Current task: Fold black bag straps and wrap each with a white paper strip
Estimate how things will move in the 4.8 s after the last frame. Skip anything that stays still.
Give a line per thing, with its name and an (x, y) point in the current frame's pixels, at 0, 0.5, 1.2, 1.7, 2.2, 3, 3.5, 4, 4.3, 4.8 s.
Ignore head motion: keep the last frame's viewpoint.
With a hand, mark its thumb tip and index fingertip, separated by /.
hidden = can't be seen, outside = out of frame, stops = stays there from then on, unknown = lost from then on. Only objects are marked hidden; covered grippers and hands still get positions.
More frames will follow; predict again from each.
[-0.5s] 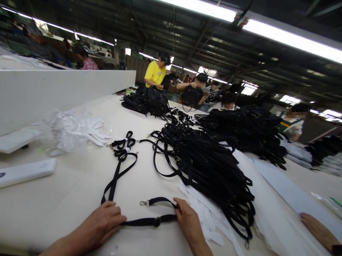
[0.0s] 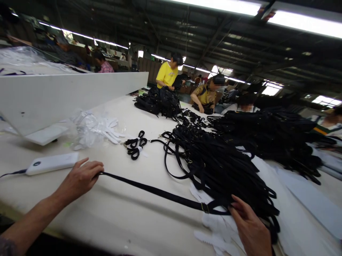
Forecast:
black bag strap with metal hooks: (158, 192) (141, 193) (138, 193) (125, 192) (130, 194) (135, 194) (135, 196) (121, 200) (118, 202) (122, 207)
left hand: (97, 174)/(104, 172) (75, 190)/(83, 168) (68, 176)/(71, 171) unknown
right hand: (232, 205)/(234, 195) (209, 199)/(213, 191) (175, 205)/(172, 195) (196, 217)/(189, 205) (188, 210)/(183, 205) (189, 203)/(185, 198) (188, 203)/(185, 197) (181, 207)/(178, 204) (189, 206)/(188, 201) (198, 199)/(197, 202)

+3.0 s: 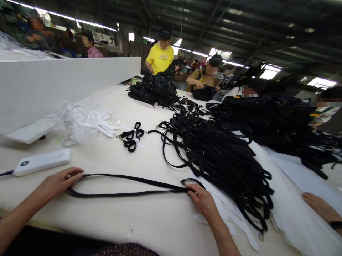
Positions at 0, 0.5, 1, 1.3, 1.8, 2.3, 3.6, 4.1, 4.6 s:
black bag strap with metal hooks: (134, 186) (134, 188) (120, 193) (117, 196) (121, 200) (117, 202) (129, 189) (133, 187) (139, 187)
left hand: (81, 174)/(81, 173) (68, 178)/(74, 170) (137, 197)/(144, 180) (140, 195)/(143, 194) (137, 202)/(141, 200) (129, 199)/(134, 198) (108, 197)/(110, 198) (102, 189)/(100, 194) (104, 183)/(105, 184)
right hand: (188, 190)/(184, 185) (187, 189)/(184, 184) (181, 194)/(178, 192) (189, 193)/(187, 188) (197, 186)/(196, 188) (151, 155)/(152, 155) (174, 186)/(169, 186) (178, 191)/(166, 185) (181, 192)/(174, 189)

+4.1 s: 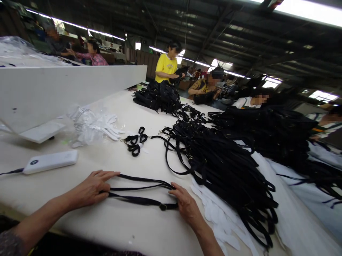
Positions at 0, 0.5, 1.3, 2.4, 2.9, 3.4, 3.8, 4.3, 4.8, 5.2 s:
black bag strap with metal hooks: (136, 192) (143, 193) (138, 194) (136, 193) (135, 192) (137, 194) (135, 193) (143, 203) (146, 211) (137, 201)
left hand: (107, 192)/(104, 198) (108, 186)/(109, 188) (104, 177)/(108, 166) (127, 194)/(127, 196) (130, 190)/(133, 192) (134, 190)/(136, 191) (133, 190)/(139, 186) (137, 202)/(141, 203) (145, 211)/(151, 213) (145, 218)/(152, 220)
right hand: (181, 199)/(169, 192) (184, 200)/(177, 197) (178, 199)/(174, 196) (183, 205)/(174, 193) (161, 192)/(156, 190) (160, 194)/(155, 193) (149, 215)/(154, 192) (165, 200)/(158, 202) (167, 206)/(171, 200) (159, 208)/(151, 203)

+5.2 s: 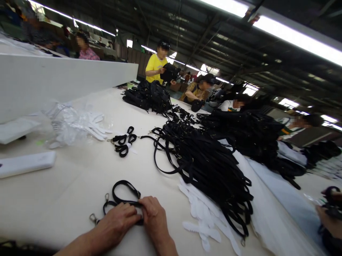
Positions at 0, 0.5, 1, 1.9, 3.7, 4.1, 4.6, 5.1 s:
black bag strap with metal hooks: (123, 203) (129, 207) (134, 210) (126, 210) hidden (126, 202) (132, 207) (143, 216)
white paper strip: hidden hidden hidden hidden (190, 229) (189, 223) (163, 203) (147, 203)
left hand: (131, 219)/(139, 221) (122, 212)/(128, 214) (127, 213)/(129, 215) (123, 216)/(130, 200) unknown
right hand: (146, 208)/(138, 203) (146, 207)/(138, 202) (134, 224)/(138, 196) (134, 210)/(132, 203) (202, 234)/(196, 229) (201, 221)/(194, 219) (164, 203)/(163, 199) (147, 207)/(148, 194)

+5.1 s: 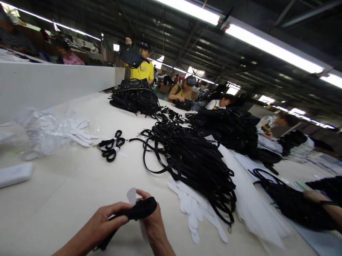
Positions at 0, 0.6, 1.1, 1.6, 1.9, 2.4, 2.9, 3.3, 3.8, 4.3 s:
black bag strap with metal hooks: (130, 215) (125, 214) (124, 205) (126, 210) (125, 205) (125, 205) (124, 205) (124, 206) (120, 209) (129, 208)
white paper strip: (135, 203) (129, 204) (128, 216) (124, 216) (124, 204) (122, 205) (122, 205) (123, 206) (125, 207) (126, 209)
left hand: (129, 216)/(135, 208) (128, 211)/(130, 193) (119, 208)/(125, 199) (118, 212)/(126, 204) (118, 210)/(123, 200) (116, 210)/(122, 194) (118, 211)/(123, 193) (119, 212)/(125, 194) (120, 212)/(126, 201) (119, 211)/(129, 201)
right hand: (133, 206)/(135, 194) (133, 204)/(135, 197) (133, 227)/(126, 216) (129, 222)/(120, 221) (126, 205)/(121, 204) (126, 203)/(125, 205) (124, 205)/(124, 202) (124, 202)/(125, 197) (125, 199)/(120, 196) (127, 197)/(124, 200)

